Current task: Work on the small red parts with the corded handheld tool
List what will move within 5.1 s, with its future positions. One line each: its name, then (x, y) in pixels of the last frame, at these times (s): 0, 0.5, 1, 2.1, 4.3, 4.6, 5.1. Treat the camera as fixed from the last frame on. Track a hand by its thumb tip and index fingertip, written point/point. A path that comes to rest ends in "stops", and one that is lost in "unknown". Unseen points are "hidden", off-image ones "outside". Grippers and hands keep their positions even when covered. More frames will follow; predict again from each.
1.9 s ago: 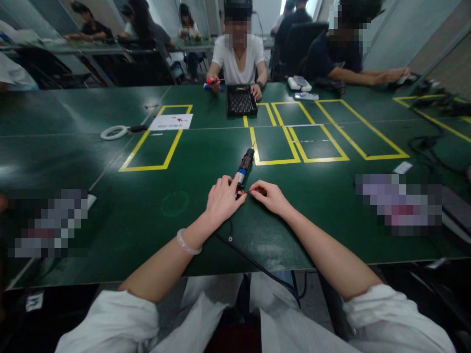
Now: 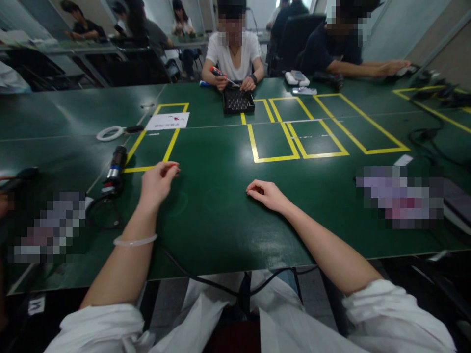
corded black and blue electric screwdriver: (115, 170) (115, 170) (115, 170) (115, 170) (139, 167) (196, 170) (240, 174)
left hand: (177, 168)/(177, 165) (245, 191)/(243, 192) (247, 196)/(244, 195) (246, 199)/(243, 193) (158, 183)/(142, 175) (205, 190)/(195, 172) (246, 200)/(240, 178)

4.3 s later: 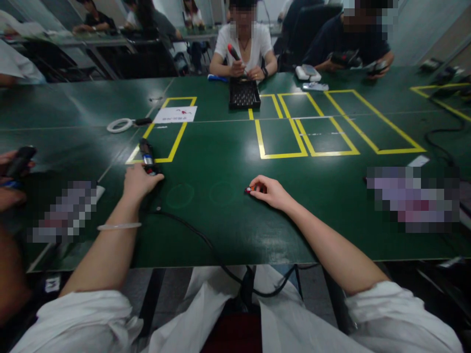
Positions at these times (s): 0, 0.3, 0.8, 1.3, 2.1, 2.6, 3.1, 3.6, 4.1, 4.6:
corded black and blue electric screwdriver: (147, 158) (203, 162) (247, 168) (247, 169) (247, 166) (207, 164) (139, 159) (129, 159) (130, 157) (127, 162)
left hand: (165, 175)/(150, 166) (210, 184)/(201, 166) (251, 195)/(246, 173) (252, 197)/(248, 175) (253, 189)/(247, 169) (211, 182)/(205, 164) (147, 175)/(134, 165) (135, 175)/(119, 166) (139, 164)/(128, 165) (244, 179)/(244, 175)
right hand: (251, 193)/(251, 189) (252, 193)/(252, 189) (256, 189)/(258, 186) stops

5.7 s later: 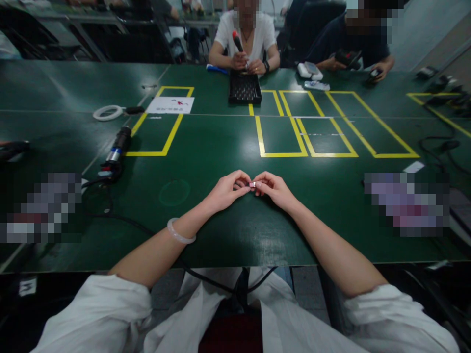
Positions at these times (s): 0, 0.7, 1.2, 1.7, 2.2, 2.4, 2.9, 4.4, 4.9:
corded black and blue electric screwdriver: (114, 155) (114, 155) (114, 155) (114, 155) (114, 155) (114, 155) (118, 151) (246, 165) (250, 169)
left hand: (251, 189)/(250, 185) (250, 189)/(248, 185) (252, 186)/(252, 187) (250, 189)/(250, 186) (245, 185)/(246, 175) (217, 171)/(216, 161) (132, 166)/(112, 161) (242, 197)/(245, 168) (252, 199)/(247, 172)

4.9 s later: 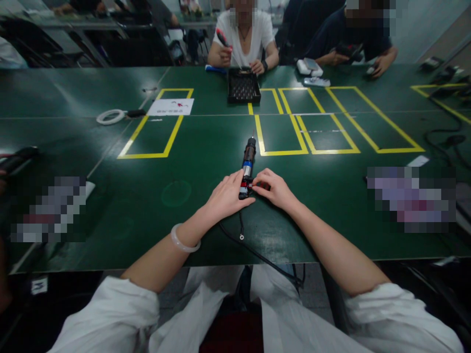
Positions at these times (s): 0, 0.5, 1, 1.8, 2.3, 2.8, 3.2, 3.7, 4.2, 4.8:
corded black and blue electric screwdriver: (247, 168) (249, 166) (233, 165) (121, 157) (116, 157) stops
left hand: (252, 198)/(246, 171) (254, 191)/(244, 173) (230, 188)/(225, 167) (129, 173)/(111, 166) (124, 174)/(107, 174) (203, 161)/(203, 159) (253, 183)/(251, 180) (252, 180)/(251, 181) (254, 186)/(252, 182) (253, 185)/(252, 181)
right hand: (253, 188)/(253, 188) (255, 185)/(256, 188) (252, 191)/(250, 185) (253, 189)/(252, 188) (253, 189)/(252, 188) (254, 188)/(253, 188) (254, 184)/(255, 179) stops

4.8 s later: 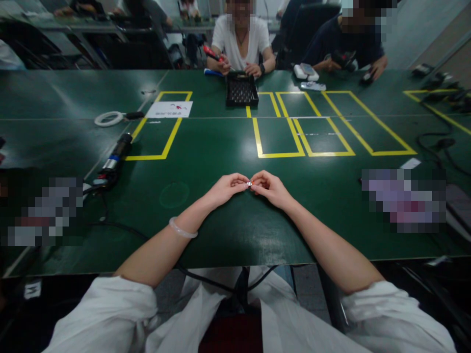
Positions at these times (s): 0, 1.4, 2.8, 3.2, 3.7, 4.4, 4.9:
corded black and blue electric screwdriver: (113, 161) (113, 161) (128, 158) (204, 163) (246, 167) stops
left hand: (251, 187)/(249, 183) (250, 191)/(249, 182) (143, 176)/(126, 175) (210, 185)/(200, 171) (245, 196)/(245, 172) (248, 194)/(245, 172) (247, 191)/(244, 169)

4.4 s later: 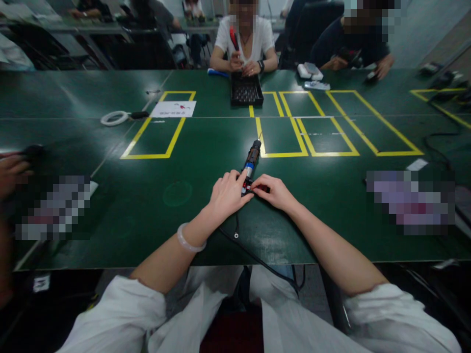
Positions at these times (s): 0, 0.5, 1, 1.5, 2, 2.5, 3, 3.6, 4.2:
corded black and blue electric screwdriver: (249, 168) (250, 165) (177, 161) (129, 162) (118, 160) stops
left hand: (251, 194)/(248, 172) (249, 190)/(247, 168) (180, 182)/(169, 164) (135, 181)/(121, 169) (127, 181)/(107, 170) (119, 176)/(100, 176) (229, 170)/(233, 163) (251, 184)/(254, 172) (253, 188)/(250, 185)

